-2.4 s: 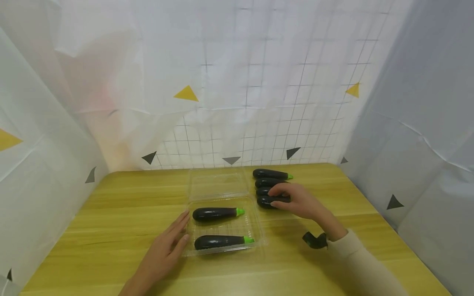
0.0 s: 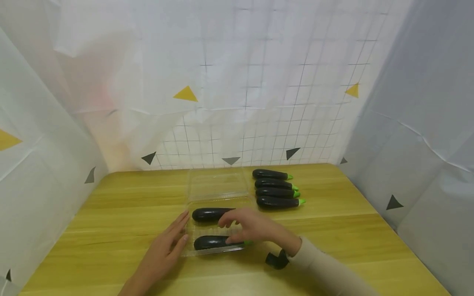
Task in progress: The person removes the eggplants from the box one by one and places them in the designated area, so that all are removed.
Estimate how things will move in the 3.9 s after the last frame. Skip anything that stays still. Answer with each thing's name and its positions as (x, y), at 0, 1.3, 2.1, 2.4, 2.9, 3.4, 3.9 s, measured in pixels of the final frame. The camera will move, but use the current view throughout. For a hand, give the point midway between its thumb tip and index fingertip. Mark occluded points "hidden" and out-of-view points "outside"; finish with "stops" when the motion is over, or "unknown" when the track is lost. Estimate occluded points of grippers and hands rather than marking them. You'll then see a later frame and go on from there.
dark purple eggplant with green stem: (221, 243) (220, 236) (220, 233) (220, 232) (222, 228) (222, 225) (226, 218)
right hand: (228, 234) (227, 235) (228, 233) (228, 230) (229, 227) (230, 224) (235, 217)

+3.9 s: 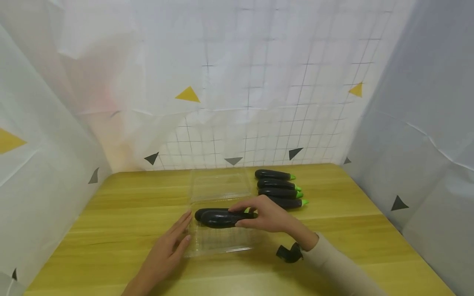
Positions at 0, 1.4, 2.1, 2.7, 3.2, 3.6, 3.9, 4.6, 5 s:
dark purple eggplant with green stem: (229, 219) (260, 209) (273, 207) (281, 206) (285, 207) (286, 209) (287, 213) stops
right hand: (237, 218) (267, 210) (279, 207) (287, 207) (291, 208) (293, 210) (292, 213) (295, 214) (297, 209)

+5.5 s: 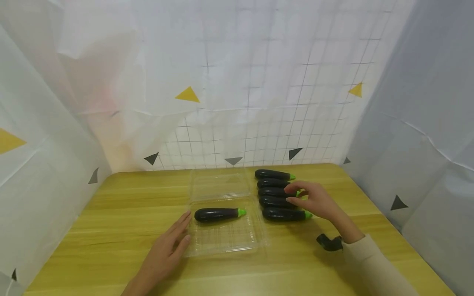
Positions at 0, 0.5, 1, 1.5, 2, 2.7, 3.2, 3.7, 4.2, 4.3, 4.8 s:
right hand: (290, 196) (277, 191) (257, 190) (247, 195) (240, 198) (232, 209) (230, 215) (229, 220) (228, 215) (228, 214) (230, 211)

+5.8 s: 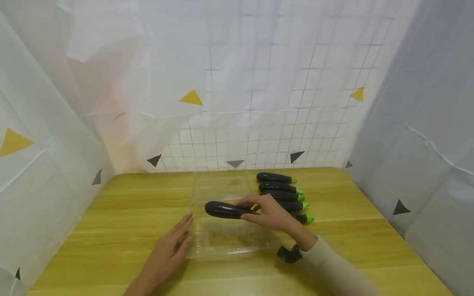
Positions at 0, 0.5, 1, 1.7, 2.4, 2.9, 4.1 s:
dark purple eggplant with green stem: (233, 211) (238, 212) (246, 212) (254, 214) (265, 218) (274, 219) (291, 223)
right hand: (244, 212) (249, 211) (256, 213) (266, 215) (276, 219) (287, 221) (304, 225)

